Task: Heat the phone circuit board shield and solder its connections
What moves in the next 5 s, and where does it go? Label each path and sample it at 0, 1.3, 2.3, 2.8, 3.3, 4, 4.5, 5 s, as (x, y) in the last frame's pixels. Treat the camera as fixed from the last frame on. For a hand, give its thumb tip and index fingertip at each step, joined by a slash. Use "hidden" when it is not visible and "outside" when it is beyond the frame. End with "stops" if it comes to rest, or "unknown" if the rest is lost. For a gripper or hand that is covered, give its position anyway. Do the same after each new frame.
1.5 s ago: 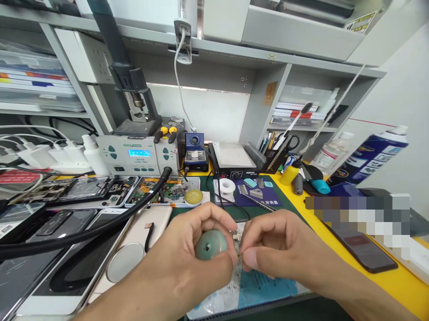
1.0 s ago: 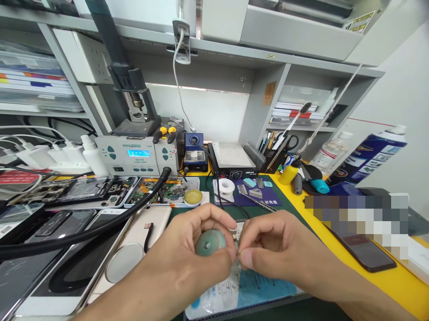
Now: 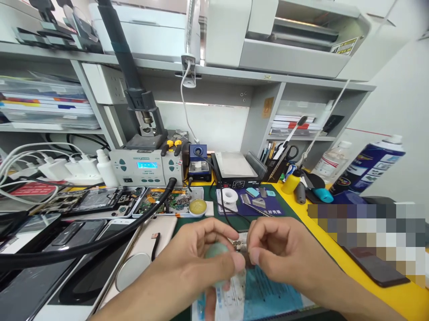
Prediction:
green desoldering wick spool: (218, 254) (163, 201) (166, 196) (159, 185) (156, 185) stops
left hand: (253, 260)/(240, 244) (171, 193)/(176, 192) (169, 189)/(173, 192) (162, 178)/(167, 181) stops
right hand: (246, 259)/(254, 260) (265, 188)/(264, 182) (241, 183)/(242, 176) unknown

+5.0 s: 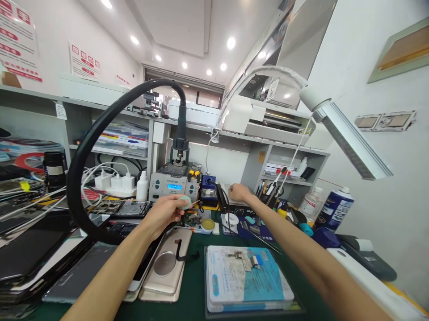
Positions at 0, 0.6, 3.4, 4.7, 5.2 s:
green desoldering wick spool: (184, 202) (189, 203) (197, 206) (192, 204) (191, 204)
left hand: (189, 196)/(190, 199) (193, 201)/(192, 201) (203, 205)/(198, 204) (196, 202)/(194, 202) (195, 200)/(193, 202)
right hand: (226, 194)/(227, 190) (246, 193)/(247, 192) (256, 226)/(255, 222) (261, 209)/(274, 222) (259, 211)/(273, 224)

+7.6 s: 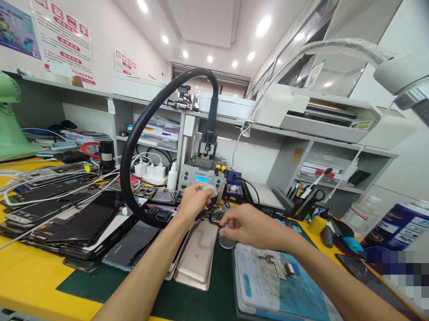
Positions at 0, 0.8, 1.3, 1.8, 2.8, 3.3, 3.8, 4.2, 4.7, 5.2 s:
green desoldering wick spool: (210, 191) (208, 189) (207, 188) (208, 189) (213, 194) stops
right hand: (226, 232)/(229, 239) (216, 224)/(225, 229) (211, 226)/(216, 225) (212, 248)/(210, 254) (283, 209)/(280, 219) (288, 211)/(284, 216) (285, 215)/(282, 220) (285, 216)/(282, 221) (276, 215)/(277, 221) unknown

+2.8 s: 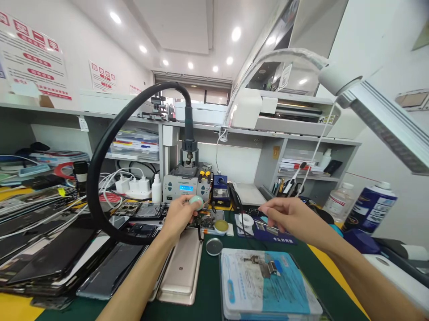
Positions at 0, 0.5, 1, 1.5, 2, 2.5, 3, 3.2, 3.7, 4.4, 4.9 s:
right hand: (259, 209)/(259, 219) (268, 208)/(266, 214) (267, 212)/(266, 218) (267, 213)/(265, 219) (259, 213)/(261, 219) unknown

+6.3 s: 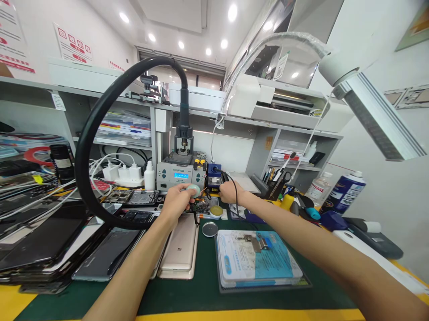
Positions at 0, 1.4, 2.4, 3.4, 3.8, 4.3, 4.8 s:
black soldering iron: (225, 178) hidden hidden (218, 170) (222, 166) (256, 153) (278, 183)

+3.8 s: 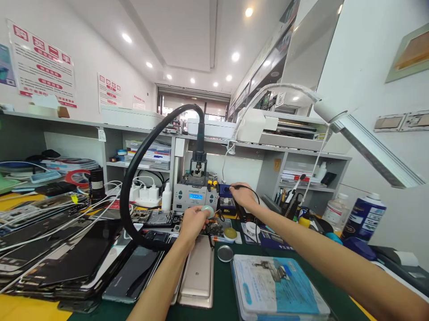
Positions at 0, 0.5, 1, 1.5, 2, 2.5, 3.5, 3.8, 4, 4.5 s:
green desoldering wick spool: (208, 211) (208, 211) (214, 215) (235, 225) (247, 239) (246, 245) stops
black soldering iron: (234, 187) (265, 175) (291, 206) (294, 232) (296, 233) (292, 232) (289, 234) stops
left hand: (210, 205)/(209, 208) (212, 206)/(210, 208) (217, 211)/(215, 213) (244, 225)/(233, 223) (257, 238)/(247, 234) (252, 242)/(247, 238) (253, 245)/(245, 238) (253, 244)/(245, 239) stops
right hand: (227, 189)/(228, 186) (264, 170)/(263, 171) (288, 198)/(282, 199) (285, 223)/(290, 231) (284, 231)/(289, 242) (278, 232)/(283, 241) (274, 241)/(276, 242) (274, 240)/(276, 243) (274, 241)/(276, 243) (278, 246)/(276, 245)

